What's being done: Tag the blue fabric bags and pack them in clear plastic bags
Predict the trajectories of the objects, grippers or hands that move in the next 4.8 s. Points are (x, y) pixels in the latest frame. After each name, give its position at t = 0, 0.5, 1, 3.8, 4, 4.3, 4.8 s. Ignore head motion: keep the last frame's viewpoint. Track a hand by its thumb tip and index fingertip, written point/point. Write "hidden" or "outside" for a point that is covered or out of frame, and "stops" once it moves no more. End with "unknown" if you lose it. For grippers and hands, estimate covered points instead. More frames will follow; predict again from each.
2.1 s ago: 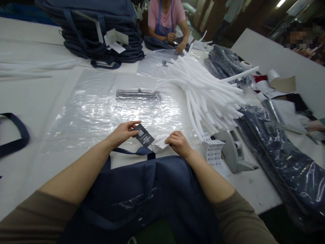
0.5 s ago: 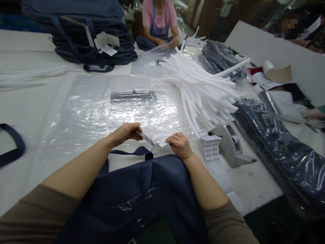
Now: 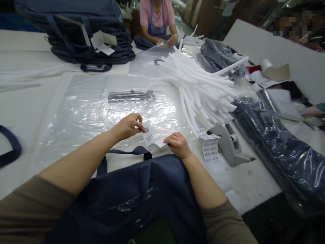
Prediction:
navy blue fabric bag: (136, 198) (136, 198) (136, 198) (136, 198) (98, 237) (117, 224) (126, 175)
clear plastic packing bag: (109, 113) (109, 113) (109, 113) (109, 113) (109, 113) (109, 113) (115, 118)
black and white hang tag: (147, 134) (144, 132) (168, 130) hidden hidden hidden hidden
left hand: (142, 130)/(144, 133) (142, 129)/(141, 121) (172, 127)/(175, 122) unknown
right hand: (166, 140)/(163, 143) (166, 140)/(163, 143) (170, 138)/(164, 139) (179, 151)/(182, 152) (169, 170)/(163, 156) (163, 175)/(158, 162) (146, 125)/(145, 122)

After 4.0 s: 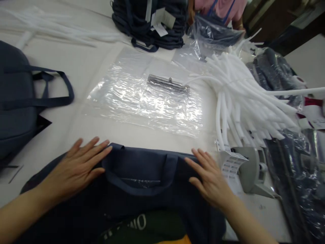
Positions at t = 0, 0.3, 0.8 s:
navy blue fabric bag: (129, 197) (132, 190) (144, 155)
right hand: (192, 169)/(189, 153) (179, 169)/(177, 156) (175, 118)/(174, 114)

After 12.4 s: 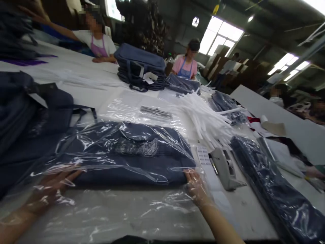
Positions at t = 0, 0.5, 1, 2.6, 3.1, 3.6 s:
navy blue fabric bag: (129, 155) (133, 155) (132, 154) (124, 151) (144, 160) (148, 159)
clear plastic packing bag: (124, 173) (123, 174) (125, 172) (134, 169) (136, 171) (130, 172)
right hand: (186, 181)/(181, 169) (157, 183)/(151, 172) (155, 184)/(151, 174) (204, 210)/(194, 214) (200, 185)/(196, 190) (201, 184)/(201, 188)

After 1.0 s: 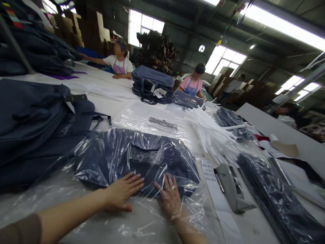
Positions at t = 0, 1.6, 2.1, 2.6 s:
navy blue fabric bag: (138, 163) (131, 159) (149, 169) (154, 169)
clear plastic packing bag: (133, 178) (142, 176) (144, 178) (138, 178)
left hand: (139, 200)/(147, 180) (139, 217)/(153, 206) (102, 192)/(118, 189) (32, 200)/(52, 200)
right hand: (160, 194)/(157, 182) (210, 231)/(200, 233) (206, 200)/(202, 206) (207, 199)/(207, 205)

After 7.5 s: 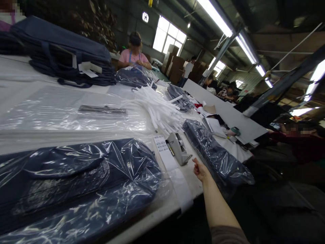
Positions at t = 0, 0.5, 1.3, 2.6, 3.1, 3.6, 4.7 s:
navy blue fabric bag: hidden (69, 198) (32, 226) (90, 74) (26, 214) (6, 223) (74, 186)
clear plastic packing bag: hidden (64, 204) (29, 228) outside (27, 216) (22, 219) (83, 187)
strip of clear tape: (192, 158) (152, 152) outside hidden hidden hidden hidden
right hand: (193, 154)/(194, 160) (150, 153)/(155, 157) outside/(18, 206) unknown

